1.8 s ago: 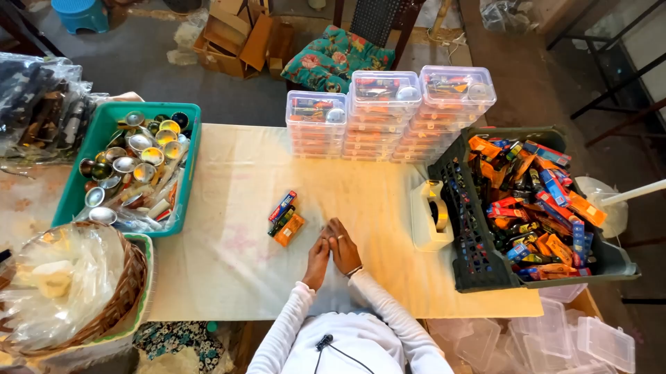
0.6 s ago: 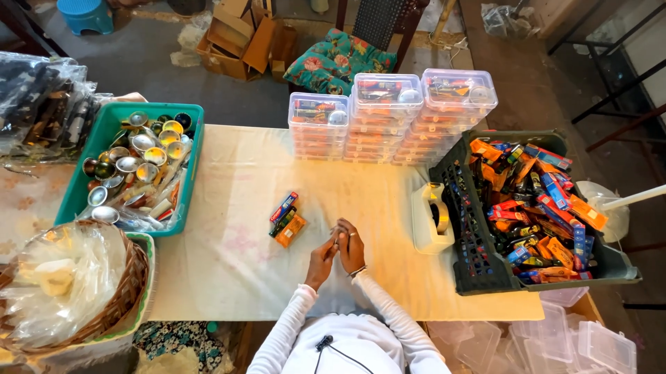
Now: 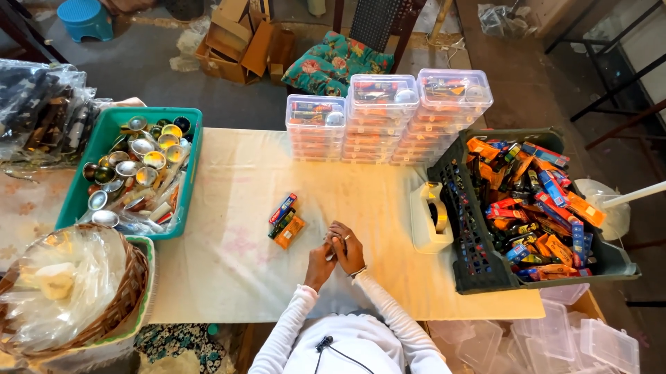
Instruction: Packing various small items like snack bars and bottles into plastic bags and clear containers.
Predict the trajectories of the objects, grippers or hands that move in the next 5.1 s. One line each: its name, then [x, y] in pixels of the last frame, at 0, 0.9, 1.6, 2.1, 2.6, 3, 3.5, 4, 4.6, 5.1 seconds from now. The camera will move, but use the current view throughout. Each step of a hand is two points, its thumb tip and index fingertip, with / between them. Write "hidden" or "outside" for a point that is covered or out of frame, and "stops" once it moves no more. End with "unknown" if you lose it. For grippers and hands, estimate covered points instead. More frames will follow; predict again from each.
left hand: [339, 254]/[336, 243] [339, 253]/[333, 245] [338, 256]/[331, 250] [339, 259]/[334, 254] [332, 249]/[331, 234] [330, 247]/[325, 244] [339, 255]/[342, 248] [324, 242]/[342, 245] [343, 256]/[333, 240] [320, 242]/[327, 243]
right hand: [336, 235]/[334, 226] [333, 235]/[334, 226] [336, 235]/[332, 233] [336, 234]/[335, 231] [334, 238]/[331, 228] [325, 243]/[327, 229] [348, 230]/[345, 221] [330, 243]/[330, 240] [341, 230]/[336, 226] [322, 245]/[315, 239]

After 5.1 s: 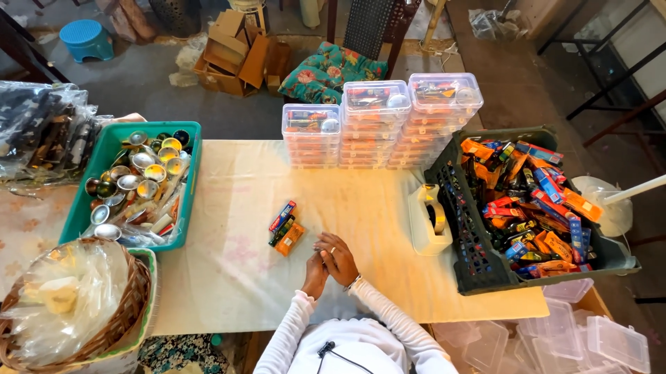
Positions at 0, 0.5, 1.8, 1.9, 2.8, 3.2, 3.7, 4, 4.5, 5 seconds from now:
small shiny metal cup: [336, 253] [337, 249] hidden hidden hidden [342, 253] [343, 261] [326, 273] [258, 236] [269, 230]
brown wiping cloth: [322, 249] [338, 237] [323, 248] [321, 250] [324, 246] [340, 242] [345, 250] [350, 253] [391, 232] [391, 232]
left hand: [322, 248]/[329, 248] [338, 251]/[335, 238] [320, 244]/[332, 261] [326, 252]/[332, 264] [326, 251]/[331, 257] [342, 261]/[342, 243] [345, 268]/[345, 245] [339, 274]/[334, 261] [264, 242]/[250, 235] [269, 260]/[247, 249]
right hand: [323, 250]/[316, 244] [348, 234]/[332, 232] [334, 252]/[317, 243] [328, 253]/[315, 248] [330, 249]/[321, 244] [351, 234]/[338, 236] [346, 241]/[339, 245] [346, 244]/[350, 245] [370, 265]/[389, 252] [364, 265]/[383, 251]

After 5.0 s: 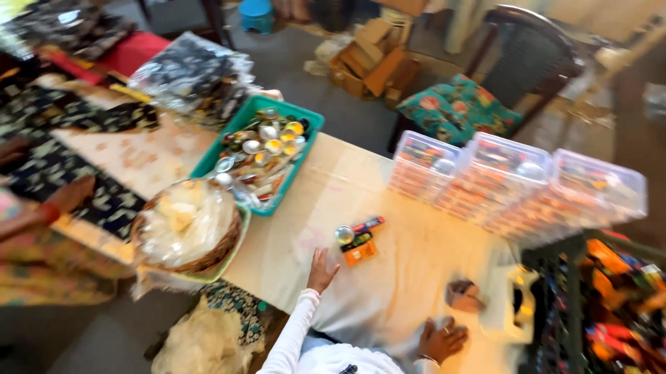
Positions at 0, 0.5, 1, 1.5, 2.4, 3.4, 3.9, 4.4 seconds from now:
small clear plastic bag: hidden hidden hidden [218, 215] [395, 258] [412, 271] [405, 277] [405, 288]
left hand: [340, 264]/[326, 245] [225, 243]/[223, 236] [233, 233]/[220, 226] [228, 223]/[215, 214] [394, 283]/[396, 272] [387, 259]/[387, 256] [372, 254]/[379, 252] [389, 259]/[388, 255]
right hand: [427, 317]/[453, 315] [422, 299]/[445, 297] [427, 298]/[449, 298] [429, 299]/[450, 300] [420, 297]/[440, 293] [435, 282]/[434, 280] stops

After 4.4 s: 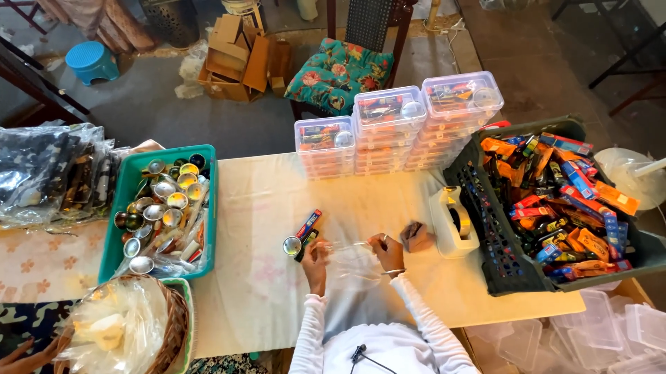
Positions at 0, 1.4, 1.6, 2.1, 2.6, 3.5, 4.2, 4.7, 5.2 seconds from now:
small clear plastic bag: [349, 259] [356, 244] [350, 247] [352, 246] [356, 236] [374, 233] [363, 260] [353, 252] [342, 260]
left hand: [322, 243]/[321, 239] [326, 249]/[336, 252] [347, 256]/[347, 256] [341, 257]/[346, 257] [348, 259]/[347, 257] [349, 275]/[348, 271] [358, 266]/[356, 267] [338, 252]/[338, 259] [311, 253]/[309, 252]
right hand: [371, 239]/[369, 241] [374, 239]/[373, 242] [366, 244]/[365, 246] [369, 242]/[370, 244] [358, 252]/[348, 252] [407, 235]/[400, 237] [382, 242]/[379, 245] [371, 250]/[372, 250] [356, 267]/[359, 262]

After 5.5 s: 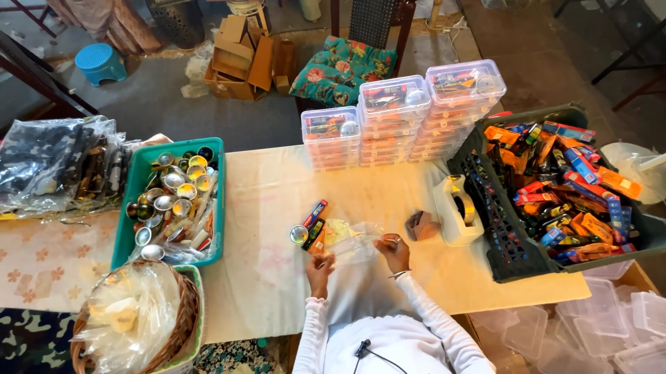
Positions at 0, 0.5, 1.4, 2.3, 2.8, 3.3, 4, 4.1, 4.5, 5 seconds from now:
small clear plastic bag: [349, 242] [353, 250] [348, 245] [352, 261] [344, 253] [332, 255] [328, 256] [315, 257] [299, 258] [295, 267]
red and blue toothpaste box: [314, 214] [314, 214] [314, 214] [314, 214] [314, 214] [314, 214] [314, 214] [314, 214] [314, 214] [346, 227]
left hand: [331, 254]/[326, 256] [341, 257]/[343, 255] [338, 256]/[342, 250] [326, 251]/[322, 242] [322, 246]/[319, 233] [312, 250]/[322, 233] [312, 252]/[327, 234] [300, 250]/[310, 233] [277, 256]/[286, 245] [272, 258]/[282, 250]
right hand: [376, 242]/[383, 238] [376, 245]/[378, 240] [373, 242]/[378, 240] [356, 275]/[342, 261] [355, 254]/[340, 251] [339, 276]/[340, 246] [333, 274]/[325, 256] [336, 277]/[330, 263] [328, 226]/[330, 223] [354, 238]/[358, 229]

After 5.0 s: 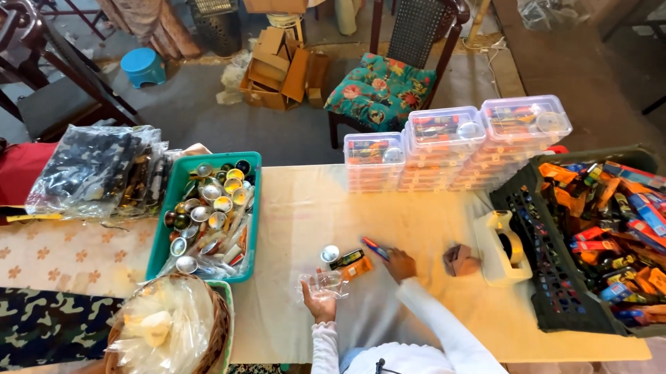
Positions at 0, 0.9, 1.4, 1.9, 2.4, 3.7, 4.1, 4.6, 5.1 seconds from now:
small clear plastic bag: [322, 286] [360, 277] [371, 272] [373, 272] [384, 281] [387, 295] [327, 279] stops
red and blue toothpaste box: [377, 249] [404, 285] [383, 263] [380, 262] [383, 262] [381, 274] [315, 269] [321, 271] [323, 272]
small orange packet: [357, 269] [357, 269] [357, 269] [357, 269] [357, 269] [357, 269] [357, 269] [347, 269] [373, 273]
left hand: [300, 275]/[310, 267] [343, 269]/[361, 256] [357, 273]/[368, 264] [325, 267]/[345, 253] [372, 292]/[367, 266] [368, 277]/[366, 270] [308, 283]/[310, 275] stops
right hand: [383, 261]/[387, 251] [406, 293]/[409, 282] [387, 268]/[395, 254] [390, 270]/[398, 259] [395, 270]/[406, 261] [394, 283]/[404, 270] [377, 279]/[380, 267] [351, 270]/[342, 256] [382, 271]/[377, 258]

